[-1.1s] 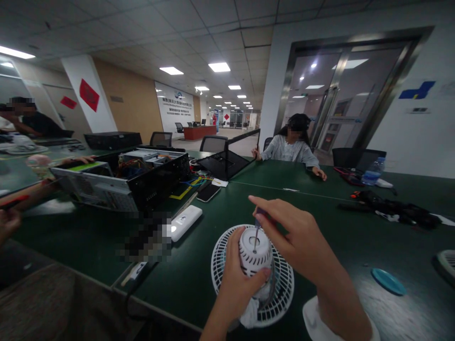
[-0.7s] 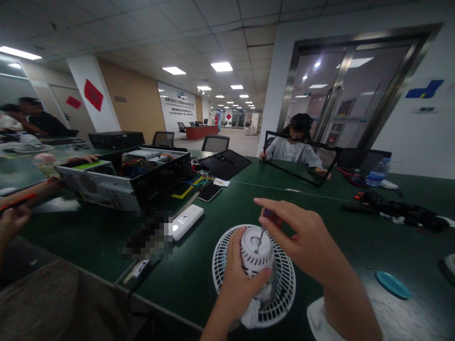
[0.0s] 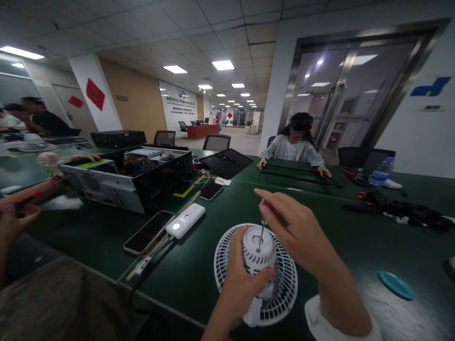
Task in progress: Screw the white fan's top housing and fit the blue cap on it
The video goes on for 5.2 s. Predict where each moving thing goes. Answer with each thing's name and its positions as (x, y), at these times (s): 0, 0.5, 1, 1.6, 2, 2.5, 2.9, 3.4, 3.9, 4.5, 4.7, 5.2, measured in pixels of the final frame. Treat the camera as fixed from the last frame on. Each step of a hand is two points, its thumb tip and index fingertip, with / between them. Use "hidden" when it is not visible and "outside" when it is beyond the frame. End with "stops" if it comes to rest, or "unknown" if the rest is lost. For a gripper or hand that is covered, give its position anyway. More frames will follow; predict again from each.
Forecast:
purple-handled screwdriver: (264, 222) (268, 222) (275, 224) (277, 226) (281, 229) (274, 227) (280, 234) (283, 227) (275, 225) (278, 228) (277, 226) (270, 221)
right hand: (262, 208)/(254, 196) (272, 213)/(261, 194) (268, 213)/(257, 199) (260, 212)/(257, 202) (263, 215)/(266, 212) (264, 212)/(260, 203) (267, 214)/(267, 215) (274, 211)/(271, 210) (272, 209)/(264, 195) (278, 216)/(269, 201) (275, 218)/(272, 212) (265, 209)/(280, 219)

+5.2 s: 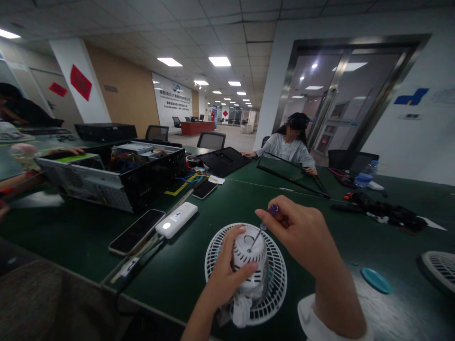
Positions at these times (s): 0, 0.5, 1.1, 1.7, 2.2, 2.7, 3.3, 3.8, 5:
purple-handled screwdriver: (263, 226) (271, 223) (287, 235) (282, 237) hidden hidden hidden hidden hidden
round blue cap: (376, 280) (376, 280) (376, 280) (367, 275) (216, 256) (205, 255) (207, 259) (210, 266) (214, 259)
left hand: (254, 264)/(244, 233) (253, 263)/(253, 255) (251, 260)/(243, 240) (253, 261)/(238, 227) stops
right hand: (258, 210)/(272, 220) (270, 205)/(278, 216) (290, 233)/(290, 237) (379, 274)/(365, 272) (258, 241)/(250, 238) (249, 241)/(241, 240) (247, 235)/(245, 225) (246, 228)/(243, 221) (246, 228)/(239, 211)

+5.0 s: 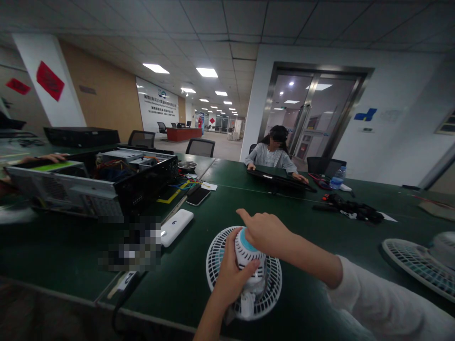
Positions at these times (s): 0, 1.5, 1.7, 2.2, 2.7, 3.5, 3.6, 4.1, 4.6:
round blue cap: (249, 240) (252, 239) (251, 239) (252, 240) (254, 239) (254, 240) (254, 241) (256, 242) (256, 246)
right hand: (247, 228)/(239, 214) (250, 238)/(251, 236) (248, 234)/(245, 229) (248, 230)/(241, 218) (260, 239)/(247, 235) (250, 239)/(251, 236) (249, 237)/(248, 232) (253, 224)/(248, 224) (258, 243)/(250, 237)

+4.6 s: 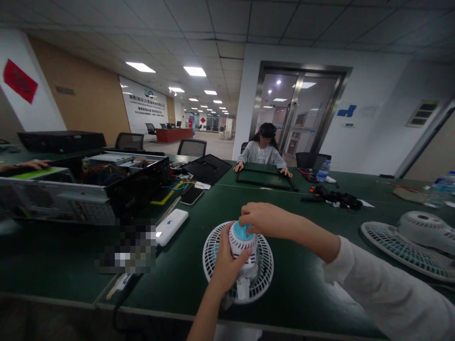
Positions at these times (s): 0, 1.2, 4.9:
round blue cap: (244, 231) (252, 234) (292, 246)
left hand: (247, 247)/(233, 225) (223, 248)/(214, 234) (258, 238)/(237, 212)
right hand: (249, 232)/(241, 228) (250, 222)/(254, 231) (317, 237)/(319, 232)

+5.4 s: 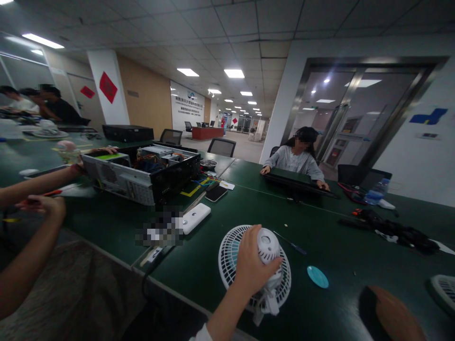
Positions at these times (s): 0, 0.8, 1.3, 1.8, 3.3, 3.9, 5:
purple-handled screwdriver: (294, 246) (294, 246) hidden hidden (292, 216) (280, 218) (280, 220)
right hand: (376, 300)/(365, 296) (331, 264)/(326, 260) (274, 249)/(269, 250) (275, 253)/(266, 254) (295, 205)/(297, 195) (279, 208)/(276, 204) (276, 214)/(269, 207)

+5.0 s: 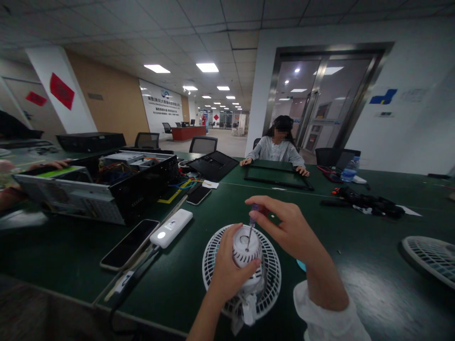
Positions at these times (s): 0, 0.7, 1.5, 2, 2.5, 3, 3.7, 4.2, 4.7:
right hand: (252, 213)/(244, 206) (254, 208)/(244, 202) (253, 210)/(247, 200) (253, 210)/(246, 200) (255, 210)/(246, 202) (255, 208)/(243, 199) (254, 206)/(243, 195) (256, 208)/(250, 204) (255, 208)/(249, 200)

